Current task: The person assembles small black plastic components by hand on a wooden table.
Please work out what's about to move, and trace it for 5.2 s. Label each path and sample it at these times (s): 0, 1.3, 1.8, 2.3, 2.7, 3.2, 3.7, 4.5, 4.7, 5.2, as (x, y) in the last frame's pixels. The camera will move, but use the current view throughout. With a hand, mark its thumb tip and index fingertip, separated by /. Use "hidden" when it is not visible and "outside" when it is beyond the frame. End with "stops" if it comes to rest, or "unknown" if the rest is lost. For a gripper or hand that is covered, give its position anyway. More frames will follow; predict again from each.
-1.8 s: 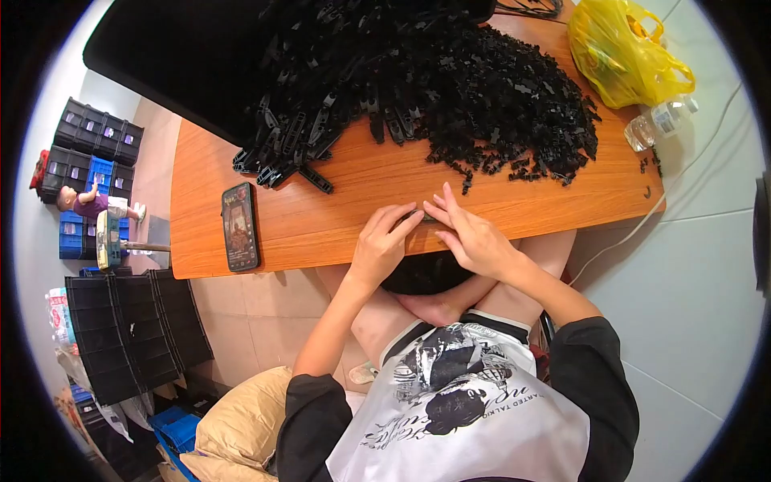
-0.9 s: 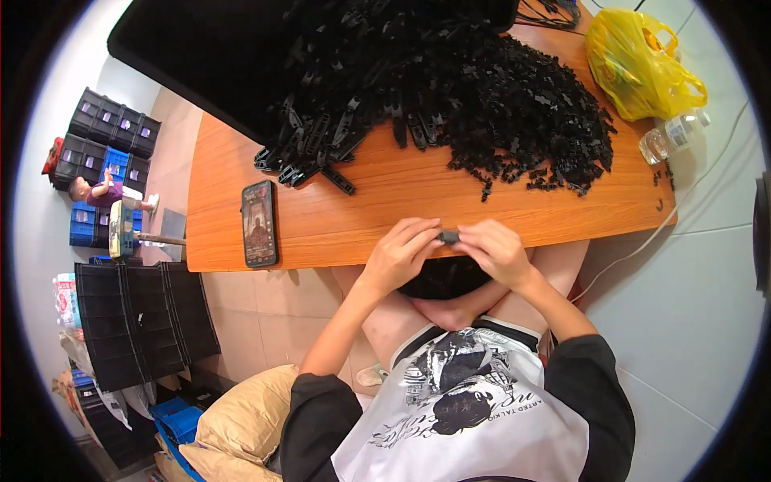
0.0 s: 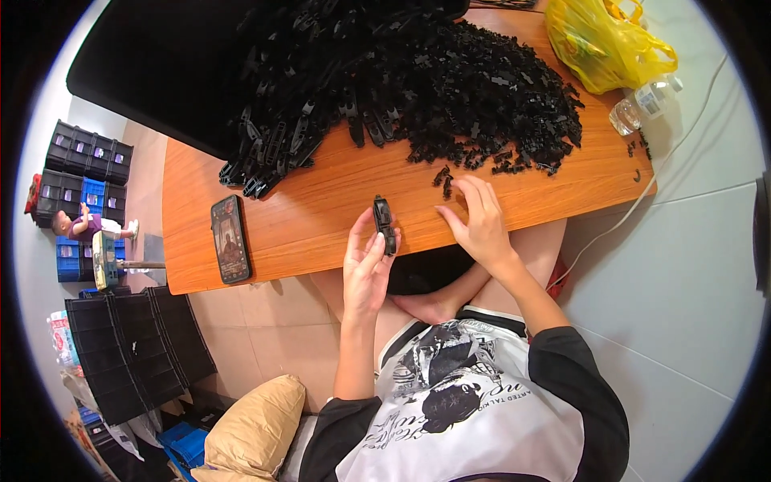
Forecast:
black oblong plastic housing: (384, 225) (415, 264) (415, 269) (414, 270) (428, 269) (418, 277) (426, 297) (457, 250) (449, 248) hidden
left hand: (380, 239)/(369, 210) (397, 246)/(424, 250) (399, 249)/(425, 256) (399, 250)/(423, 258) (411, 264)/(422, 272) (426, 288)/(415, 269) (411, 305)/(407, 286) (295, 148)/(269, 156) (310, 153)/(277, 153) (321, 179)/(302, 164)
right hand: (451, 202)/(458, 182) (445, 254)/(431, 249) (444, 263)/(430, 257) (442, 266)/(429, 257) (432, 281)/(421, 251) (434, 283)/(422, 262) (447, 300)/(431, 280) (455, 253)/(452, 239) (448, 248)/(448, 233) (438, 294)/(426, 278)

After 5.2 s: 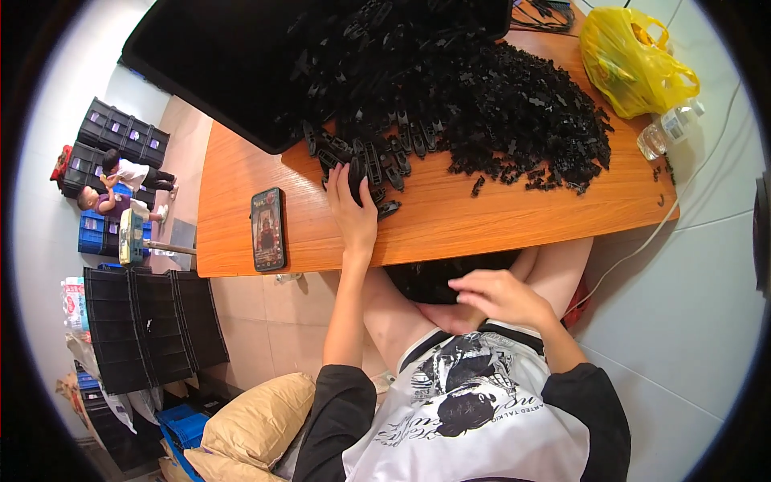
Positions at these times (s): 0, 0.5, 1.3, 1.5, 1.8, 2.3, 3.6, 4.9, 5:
black oblong plastic housing: (357, 181) (391, 200) (434, 229) (435, 227) (437, 225) (434, 227) (443, 254) hidden hidden
black oblong plastic housing: hidden hidden (379, 213) (379, 213) (379, 213) (379, 213) (379, 213) (431, 226) (436, 225)
small black plastic clip: (477, 186) (479, 188) (484, 207) (481, 203) (453, 226) hidden hidden hidden hidden
left hand: (363, 181)/(346, 166) (384, 200)/(385, 183) (424, 231)/(428, 215) (428, 231)/(433, 213) (435, 235)/(434, 209) (432, 240)/(434, 216) (447, 267)/(445, 237) (431, 236)/(424, 217) (433, 235)/(426, 215)
right hand: (465, 300)/(455, 285) (476, 209)/(480, 194) (490, 213)/(490, 200) (492, 214)/(488, 199) (460, 237)/(458, 221) (454, 241)/(456, 228) (449, 275)/(452, 252) (492, 186)/(497, 170) (493, 185)/(498, 170)

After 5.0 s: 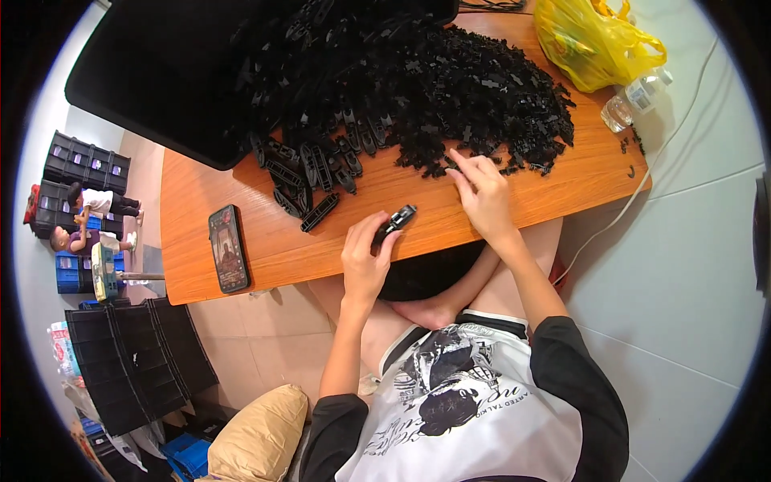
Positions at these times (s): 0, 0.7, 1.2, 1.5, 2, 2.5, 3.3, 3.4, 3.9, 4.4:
black oblong plastic housing: (395, 223) (406, 227) (406, 227) (404, 227) (400, 228) (399, 227) (404, 225) (402, 226) (426, 269) hidden
black oblong plastic housing: (319, 212) (319, 212) (319, 212) (319, 212) (319, 212) (319, 212) (319, 212) (319, 212) (319, 212) (368, 225)
left hand: (393, 234)/(383, 215) (408, 267)/(411, 255) (405, 252)/(405, 239) (395, 236)/(392, 221) (395, 237)/(391, 220) (394, 237)/(391, 221) (395, 242)/(403, 222) (393, 241)/(401, 222) (398, 265)/(393, 252) (356, 233)/(351, 222)
right hand: (450, 176)/(454, 159) (430, 277)/(420, 259) (434, 241)/(429, 229) (429, 223)/(417, 214) (433, 230)/(413, 219) (428, 232)/(413, 221) (431, 226)/(420, 217) (430, 224)/(419, 216) (449, 270)/(443, 260) (490, 182)/(492, 162)

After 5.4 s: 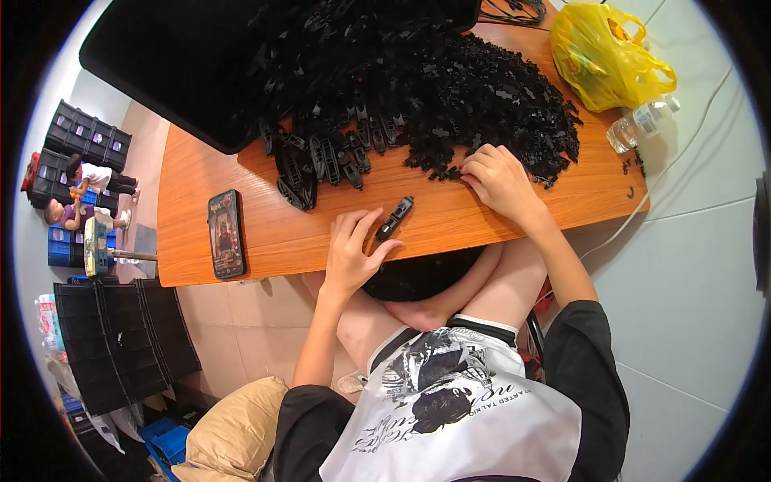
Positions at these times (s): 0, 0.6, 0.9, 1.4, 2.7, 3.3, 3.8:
black oblong plastic housing: (395, 218) (402, 226) (397, 227) (397, 226) (414, 208) (413, 216) (413, 223)
small flat black plastic plate: hidden hidden hidden hidden (471, 184) (445, 218) (444, 234)
left hand: (392, 238)/(378, 211) (389, 236)/(390, 218) (388, 237)/(385, 217) (385, 239)/(393, 222) (399, 207)/(397, 187) (432, 235)/(428, 210) (437, 264)/(441, 251)
right hand: (469, 177)/(469, 174) (426, 221)/(416, 214) (422, 227)/(411, 219) (415, 238)/(411, 228) (477, 198)/(472, 180) (464, 213)/(449, 207) (448, 238)/(444, 222)

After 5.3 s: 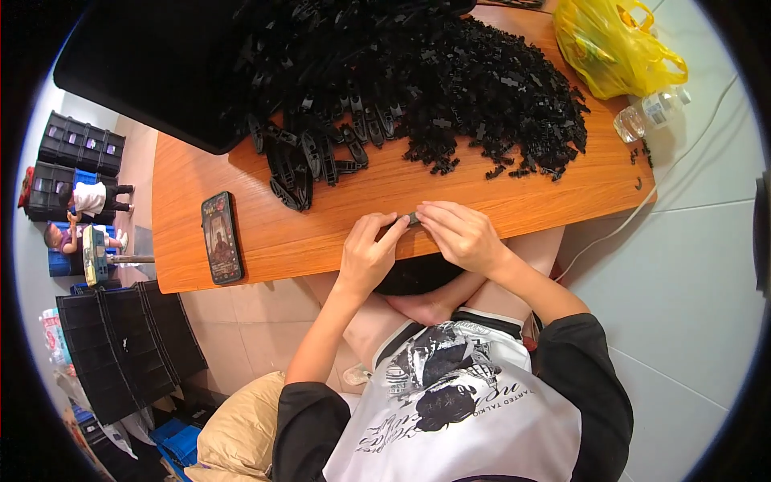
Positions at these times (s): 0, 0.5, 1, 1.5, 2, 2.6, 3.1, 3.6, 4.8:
black oblong plastic housing: (408, 221) (430, 273) hidden hidden hidden hidden hidden hidden hidden
black oblong plastic housing: hidden hidden hidden (429, 190) (410, 227) (424, 232) (424, 238) (421, 243) (417, 281)
left hand: (397, 231)/(402, 220) (374, 236)/(356, 213) (355, 195)/(344, 165) (370, 226)/(348, 191) (399, 220)/(415, 208) (413, 230)/(419, 208) (416, 238)/(420, 211) (415, 244)/(423, 219) (426, 294)/(424, 269)
right hand: (431, 228)/(426, 215) (456, 269)/(448, 259) (423, 217)/(411, 192) (443, 207)/(436, 180) (492, 187)/(488, 170) (440, 237)/(436, 226) (439, 247)/(435, 243) (434, 250)/(436, 230) (426, 282)/(423, 266)

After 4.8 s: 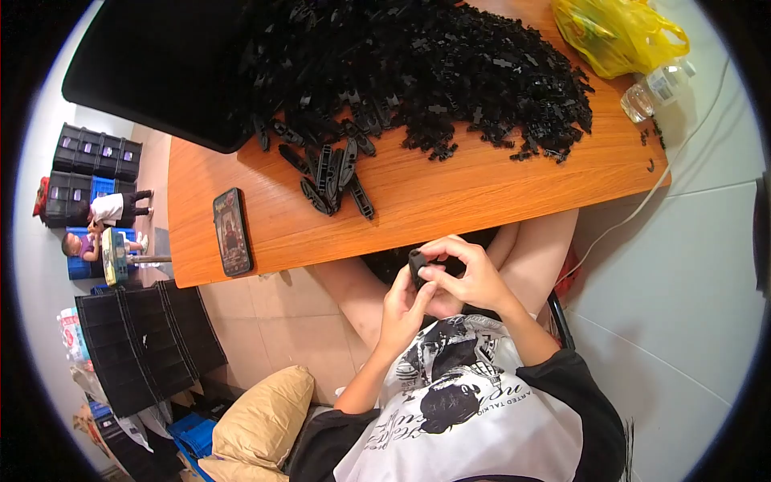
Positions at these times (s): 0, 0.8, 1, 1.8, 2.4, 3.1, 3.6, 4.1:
black oblong plastic housing: (361, 198) (361, 205) (360, 197) (411, 225) (407, 222) (412, 239) (413, 255) hidden
left hand: (429, 282)/(427, 257) (392, 213)/(382, 199) (378, 213)/(368, 205) (390, 235)/(400, 212) (396, 238)/(396, 206) (398, 251)/(404, 223) (400, 264)/(409, 235) (389, 216)/(384, 195)
right hand: (427, 269)/(424, 253) (449, 206)/(450, 175) (468, 245)/(462, 220) (424, 237)/(423, 214) (422, 236)/(422, 219) (413, 252)/(415, 190) (418, 254)/(409, 223) (494, 200)/(494, 171)

